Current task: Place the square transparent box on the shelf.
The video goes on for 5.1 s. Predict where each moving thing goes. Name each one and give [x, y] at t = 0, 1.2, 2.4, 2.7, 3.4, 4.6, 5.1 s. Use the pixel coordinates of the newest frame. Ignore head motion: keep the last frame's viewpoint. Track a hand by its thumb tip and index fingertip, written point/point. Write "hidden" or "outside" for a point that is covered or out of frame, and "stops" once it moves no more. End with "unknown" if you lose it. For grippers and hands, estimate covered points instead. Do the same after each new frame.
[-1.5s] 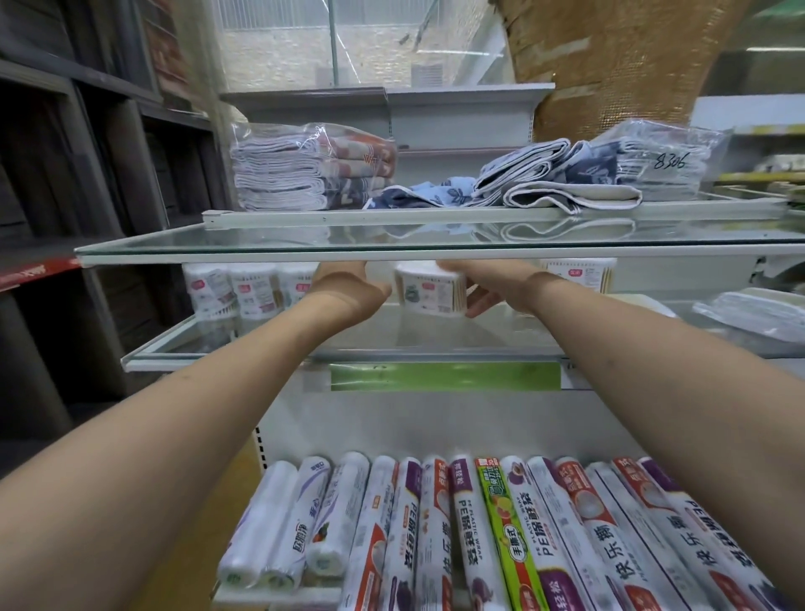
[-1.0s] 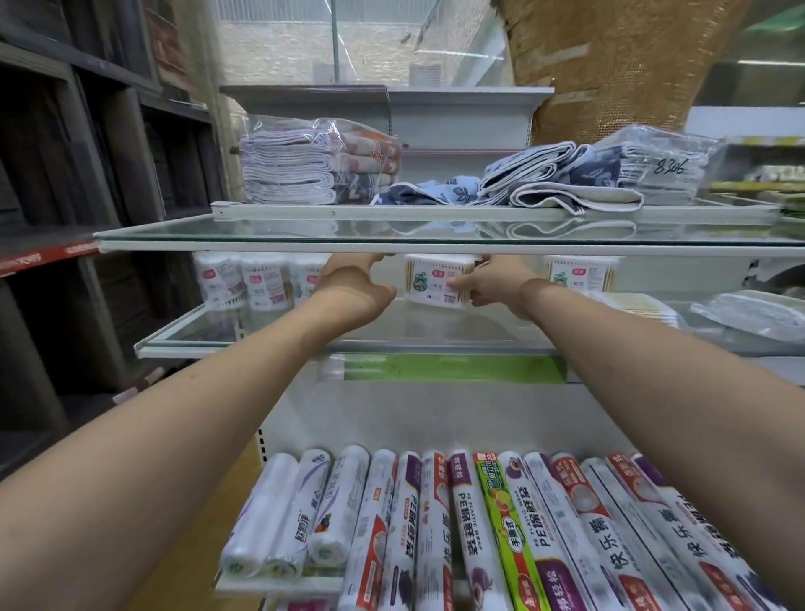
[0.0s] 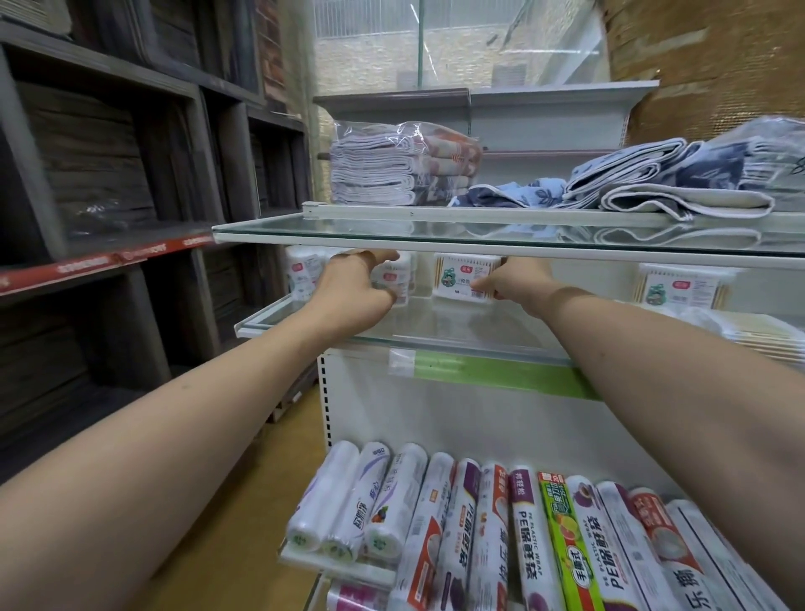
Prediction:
large bag of cotton swabs: [467, 277] [479, 274] [540, 276] stops
large bag of cotton swabs: [748, 335] [748, 335] [748, 335] [740, 333] [721, 327] [609, 303] [553, 298]
left hand: [388, 287]/[397, 250] [378, 284]/[389, 250] [497, 284]/[498, 252] [528, 279]/[523, 248] [617, 298]/[620, 263] [520, 304]/[521, 271] [513, 321]/[501, 263]
right hand: [470, 286]/[483, 285] [497, 276]/[511, 285] [569, 282]/[586, 275] [600, 286]/[628, 265] [706, 353]/[713, 301] [582, 323]/[600, 298] [523, 318]/[555, 284]

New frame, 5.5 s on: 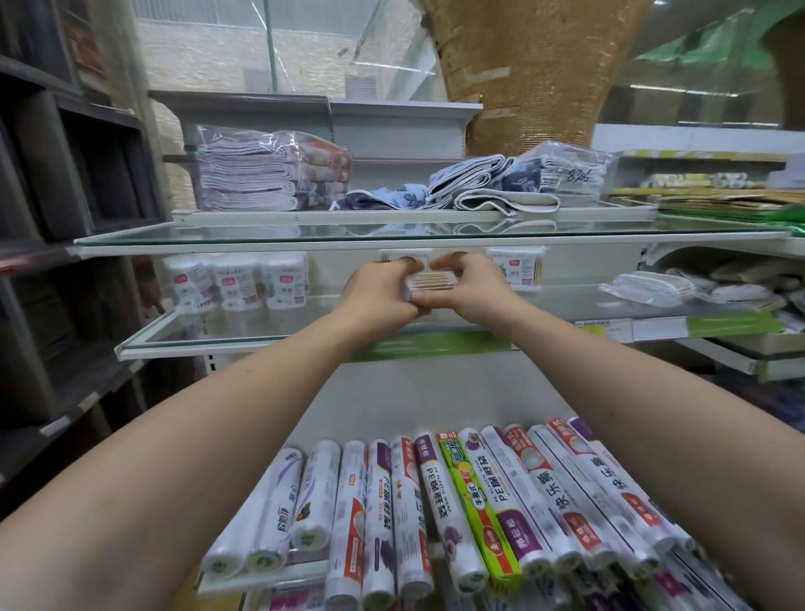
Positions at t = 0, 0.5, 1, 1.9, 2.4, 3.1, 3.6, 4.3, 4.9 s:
large bag of cotton swabs: [431, 283] [408, 273] [395, 275] [409, 272] [413, 271] [426, 261] hidden hidden hidden
large bag of cotton swabs: [516, 268] [516, 268] [517, 268] [515, 269] [517, 268] [467, 276] [408, 278] stops
left hand: [428, 303]/[419, 264] [399, 294]/[400, 270] [391, 295]/[384, 278] [403, 282]/[390, 274] [410, 270]/[377, 268] [465, 284]/[452, 266] [405, 285]/[391, 271] [405, 285]/[391, 275] [395, 254]/[363, 255]
right hand: [410, 296]/[430, 269] [486, 286]/[497, 276] [524, 265]/[531, 263] [522, 279]/[535, 274] [524, 271]/[541, 258] [484, 282]/[492, 267] [489, 282]/[496, 265] [488, 283]/[490, 266] [473, 292]/[472, 280]

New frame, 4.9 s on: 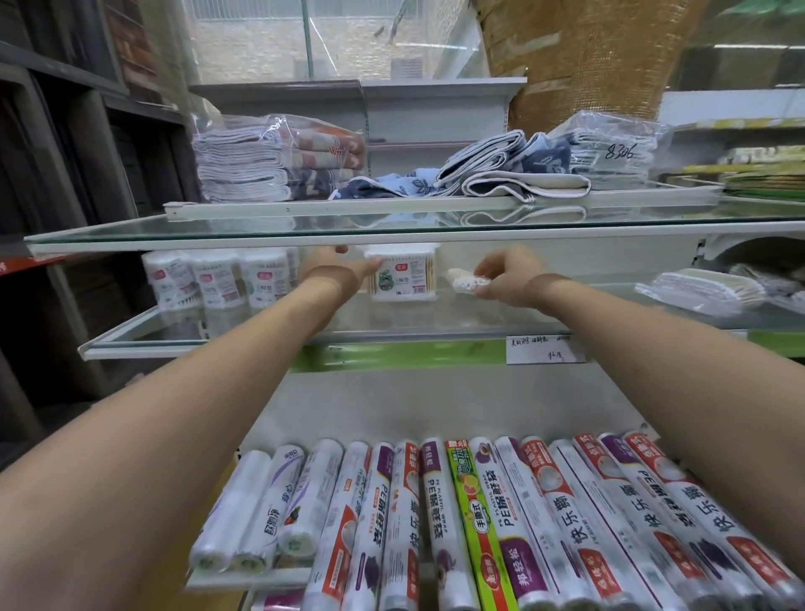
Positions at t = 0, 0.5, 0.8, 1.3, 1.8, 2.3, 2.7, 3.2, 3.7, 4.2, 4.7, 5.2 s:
small bag of cotton swabs: [468, 282] [503, 266] [500, 270] [484, 270] [488, 265] [498, 264] [508, 261] [512, 262] [509, 255] stops
large bag of cotton swabs: [702, 291] [702, 291] [702, 291] [702, 291] [702, 291] [702, 291] [702, 291] [702, 291] [702, 291] [652, 287] [512, 274] [465, 286]
left hand: [380, 249]/[350, 249] [388, 253]/[368, 250] [398, 260]/[384, 256] [387, 240]/[368, 251] [384, 246]/[368, 260] [368, 254]/[349, 247] [366, 260]/[346, 248] [371, 266]/[352, 252] [380, 267]/[363, 255] [398, 272]/[378, 249] [425, 282]/[406, 246] [459, 302]/[434, 255]
right hand: [474, 291]/[475, 278] [522, 259]/[522, 269] [515, 254]/[525, 265] [499, 281]/[495, 259] [507, 269]/[509, 271] [511, 273]/[524, 276] [514, 274]/[531, 272] [528, 264]/[534, 267] [572, 270]/[586, 267] [653, 287]/[690, 275] [522, 268]/[528, 268] [480, 252]/[476, 274]

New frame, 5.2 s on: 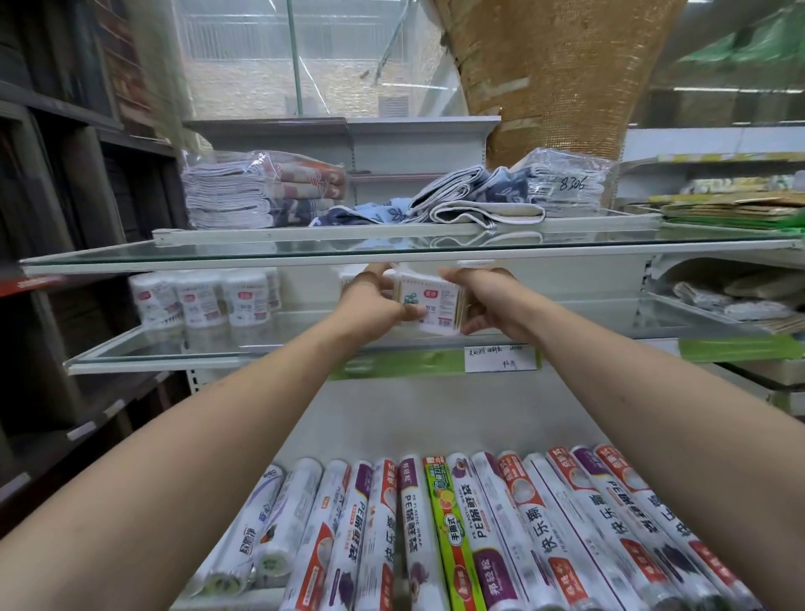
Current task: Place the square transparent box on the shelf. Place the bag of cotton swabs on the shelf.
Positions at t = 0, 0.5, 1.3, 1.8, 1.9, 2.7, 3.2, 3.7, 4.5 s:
large bag of cotton swabs: [429, 302] [378, 300] [369, 297] stops
left hand: [422, 316]/[400, 275] [377, 317]/[351, 296] [371, 307]/[350, 298] [365, 293]/[325, 288] [367, 294]/[323, 290] [447, 313]/[403, 302] [636, 360]/[580, 324] outside outside
right hand: [439, 272]/[438, 292] [464, 260]/[466, 283] [436, 274]/[445, 287] [463, 307]/[485, 288] [470, 307]/[491, 287] [534, 322]/[538, 294] [714, 368]/[714, 327] outside outside

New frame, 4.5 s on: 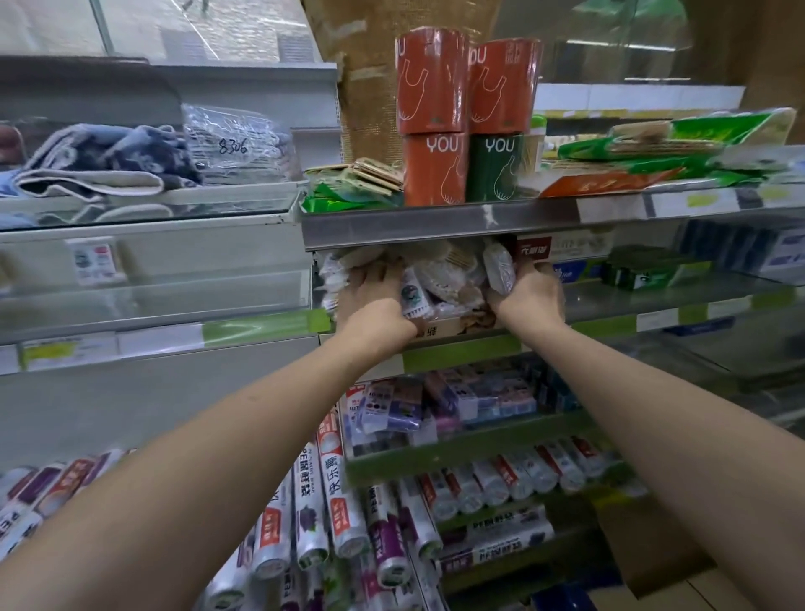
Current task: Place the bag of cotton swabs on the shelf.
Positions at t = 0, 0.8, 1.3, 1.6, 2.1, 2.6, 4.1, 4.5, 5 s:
large bag of cotton swabs: [499, 267] [503, 268] [472, 299] [358, 321] [116, 313] [1, 324] outside outside outside
small bag of cotton swabs: [414, 296] [404, 287] [349, 323] [243, 344] outside outside outside outside outside
left hand: [424, 323]/[401, 263] [422, 308]/[382, 280] [372, 350]/[339, 274] [284, 381]/[229, 319] outside outside outside outside outside
right hand: [484, 287]/[515, 278] [495, 288]/[519, 262] [469, 324]/[486, 280] [369, 337]/[386, 297] [129, 305]/[165, 300] outside/[65, 310] outside outside outside

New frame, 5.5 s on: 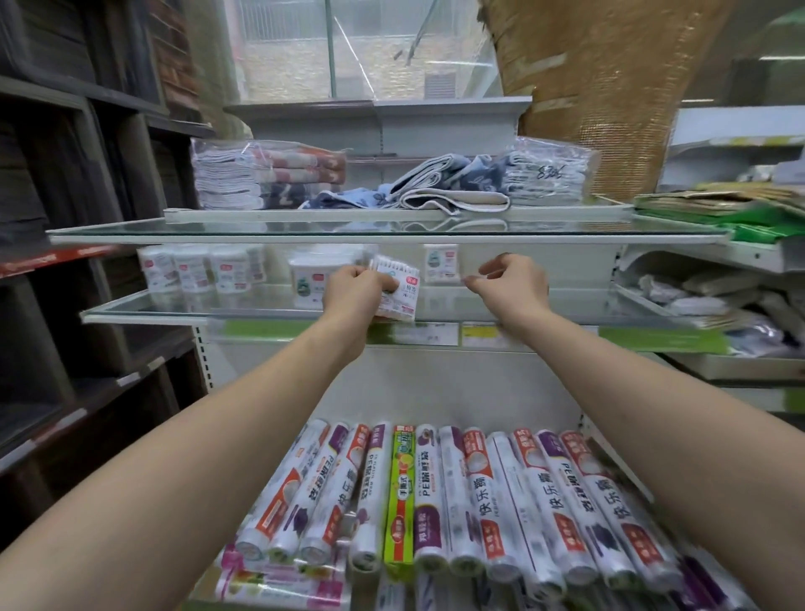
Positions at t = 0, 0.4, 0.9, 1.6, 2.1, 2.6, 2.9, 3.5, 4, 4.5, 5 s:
small bag of cotton swabs: [396, 289] [436, 275] [444, 269] stops
left hand: [394, 289]/[386, 283] [439, 278]/[426, 272] [445, 268]/[432, 262] [442, 263]/[428, 264] [469, 264]/[448, 259] [645, 313]/[619, 291] [776, 343]/[745, 312] outside outside/[799, 315] outside outside
right hand: [464, 273]/[480, 271] [494, 272]/[506, 274] [505, 264]/[515, 269] [507, 269]/[517, 267] [537, 285]/[551, 274] [728, 351]/[743, 338] outside outside outside outside outside

